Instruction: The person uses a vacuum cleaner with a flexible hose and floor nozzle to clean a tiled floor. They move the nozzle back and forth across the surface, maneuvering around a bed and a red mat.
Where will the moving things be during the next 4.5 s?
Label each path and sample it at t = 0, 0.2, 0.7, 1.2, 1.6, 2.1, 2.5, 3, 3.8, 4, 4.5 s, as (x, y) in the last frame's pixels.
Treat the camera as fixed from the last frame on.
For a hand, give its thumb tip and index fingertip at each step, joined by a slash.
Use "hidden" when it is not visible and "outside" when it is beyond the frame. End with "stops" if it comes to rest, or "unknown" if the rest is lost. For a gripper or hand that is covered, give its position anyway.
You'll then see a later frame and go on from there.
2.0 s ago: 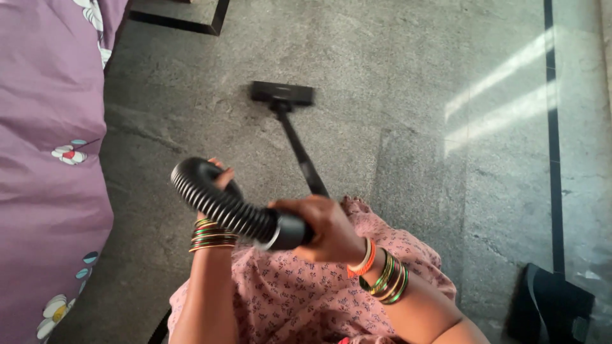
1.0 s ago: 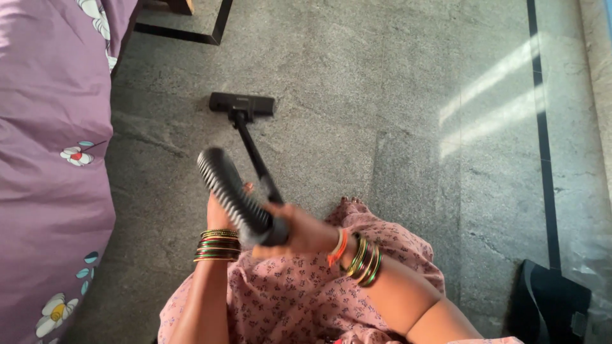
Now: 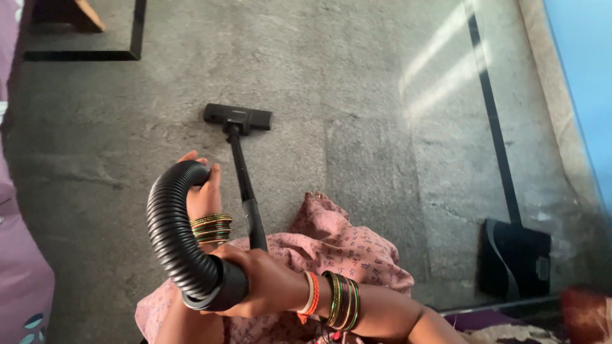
black vacuum hose with curved handle: (172, 234) (210, 195) (340, 53) (322, 26) outside outside (231, 89) (286, 24) (451, 17) (435, 10) (325, 22)
black vacuum wand with floor nozzle: (235, 141) (283, 130) (408, 77) (417, 77) (431, 69) (399, 91) (366, 104) (374, 87) (439, 77) (434, 78) (402, 76)
left hand: (216, 171)/(195, 159) (222, 150)/(200, 142) (270, 134)/(256, 118) (253, 103)/(226, 93) (281, 94)/(263, 89) (236, 100)/(219, 104) (224, 118)/(208, 116) (245, 94)/(229, 98) (370, 97)/(356, 87) (368, 104)/(351, 93) (293, 76)/(279, 74)
right hand: (211, 315)/(204, 264) (231, 271)/(233, 223) (378, 90)/(403, 78) (381, 65)/(407, 51) (397, 54)/(426, 40) (312, 98)/(320, 75) (250, 184)/(237, 161) (300, 117)/(307, 100) (449, 68)/(465, 70) (428, 65)/(444, 66) (316, 121)/(307, 100)

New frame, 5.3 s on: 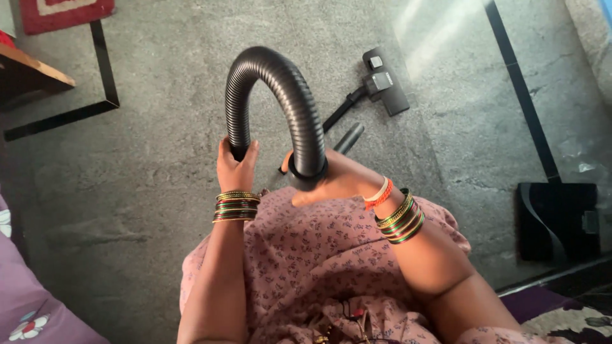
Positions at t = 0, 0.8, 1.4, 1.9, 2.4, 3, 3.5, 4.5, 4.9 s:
black vacuum hose with curved handle: (275, 72) (262, 136) (226, 156) (173, 187) (178, 170) (169, 158) (156, 164) (175, 196) (211, 223)
black vacuum wand with floor nozzle: (352, 99) (352, 99) (364, 120) (382, 96) (349, 112) (366, 86) (383, 101) (391, 102) (390, 101)
left hand: (255, 143)/(240, 140) (302, 166)/(283, 151) (237, 185)/(229, 171) (216, 203)/(204, 194) (185, 172)/(192, 164) (196, 174)/(192, 162) (204, 182)/(194, 164) (243, 214)/(231, 192) (285, 233)/(266, 212)
right hand: (295, 204)/(285, 170) (292, 150)/(304, 149) (307, 180)/(311, 164) (329, 163)/(339, 151) (367, 130)/(363, 134) (347, 128)/(347, 132) (360, 128)/(361, 130) (358, 131)/(358, 133) (355, 132)/(354, 136)

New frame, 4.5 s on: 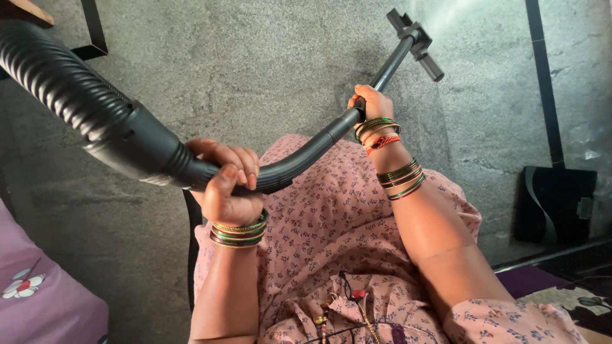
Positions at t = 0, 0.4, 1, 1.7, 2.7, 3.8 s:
black vacuum hose with curved handle: (139, 145) (188, 182) (245, 191) (243, 219) (249, 231) (215, 179)
black vacuum wand with floor nozzle: (400, 53) (399, 52) (378, 50) (379, 31) (313, 76) (341, 45)
left hand: (229, 172)/(213, 144) (282, 196)/(259, 169) (336, 205)/(333, 191) (354, 212)/(343, 205) (361, 235)/(359, 208) (296, 158)/(306, 129)
right hand: (359, 86)/(359, 89) (356, 87)/(355, 92) (345, 91)/(346, 98) (348, 85)/(349, 91) (307, 115)/(309, 122) (329, 90)/(320, 99)

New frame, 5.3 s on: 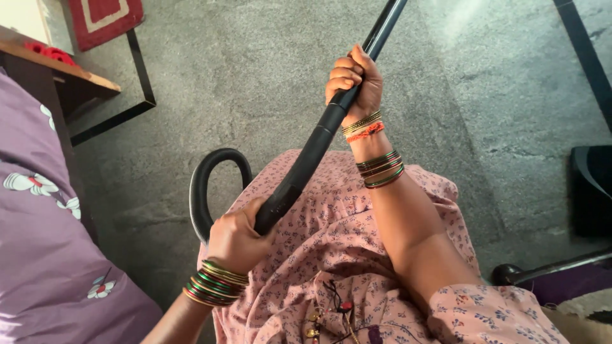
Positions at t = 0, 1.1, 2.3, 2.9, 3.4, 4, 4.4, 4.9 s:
black vacuum hose with curved handle: (263, 218) (222, 225) (291, 119) (383, 74) (439, 57) (400, 58) (364, 82) (314, 79)
black vacuum wand with floor nozzle: (384, 26) (356, 24) (373, 9) outside outside outside outside outside
left hand: (277, 223)/(270, 205) (293, 215)/(290, 181) (261, 107)/(243, 97) (328, 74)/(323, 56) (365, 73)/(364, 54) (336, 108)/(329, 89) (325, 130)/(318, 113) (278, 125)/(274, 110)
right hand: (362, 47)/(362, 62) (323, 72)/(325, 84) (383, 43)/(373, 52) (543, 41)/(510, 38) (605, 35)/(552, 34) outside/(497, 2) outside outside

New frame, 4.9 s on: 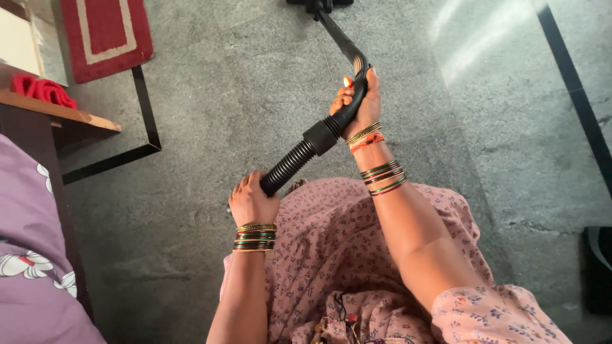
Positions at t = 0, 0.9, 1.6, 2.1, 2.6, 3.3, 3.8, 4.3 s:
black vacuum hose with curved handle: (308, 148) (381, 110) (397, 99) (362, 106) (315, 112) (319, 94) (319, 96) (322, 84)
black vacuum wand with floor nozzle: (323, 17) (473, 11) (531, 10) outside outside outside (283, 3) outside
left hand: (268, 190)/(265, 175) (327, 123)/(330, 110) (345, 120)/(352, 100) (315, 138)/(317, 117) (300, 147)/(287, 134) (318, 131)/(300, 108) (279, 167)/(274, 153) (291, 144)/(290, 136)
right hand: (376, 68)/(351, 81) (496, 74)/(462, 75) (484, 63)/(483, 72) (423, 43)/(429, 54) (352, 34)/(345, 49) (319, 49)/(326, 49) (296, 86)/(317, 51) (309, 47)/(324, 31)

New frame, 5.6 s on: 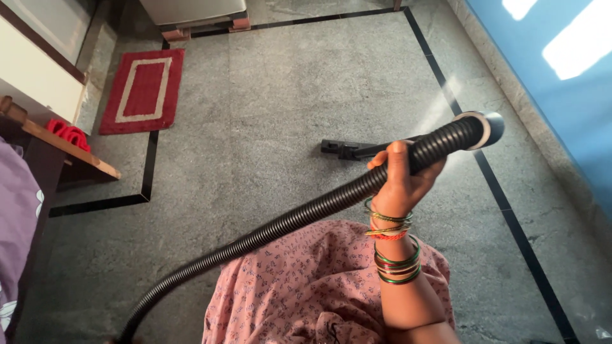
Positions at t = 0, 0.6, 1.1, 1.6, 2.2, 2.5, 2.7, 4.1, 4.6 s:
black vacuum hose with curved handle: (320, 207) (268, 197) (330, 114) (381, 143) (386, 151) (389, 150) (387, 151) (396, 149) (393, 162)
black vacuum wand with floor nozzle: (354, 151) (357, 144) (369, 154) (390, 145) (373, 103) (376, 112) (375, 115) (361, 93) (358, 100)
maroon vacuum cleaner canister: hidden hidden (148, 321) (184, 271) (195, 274) stops
right hand: (398, 145)/(426, 136) (369, 154)/(413, 128) (401, 162)/(451, 147) (369, 184)/(418, 169) (372, 178)/(396, 168) (391, 180)/(414, 170) (386, 177)/(411, 164) (380, 156)/(406, 137) (381, 164)/(409, 144)

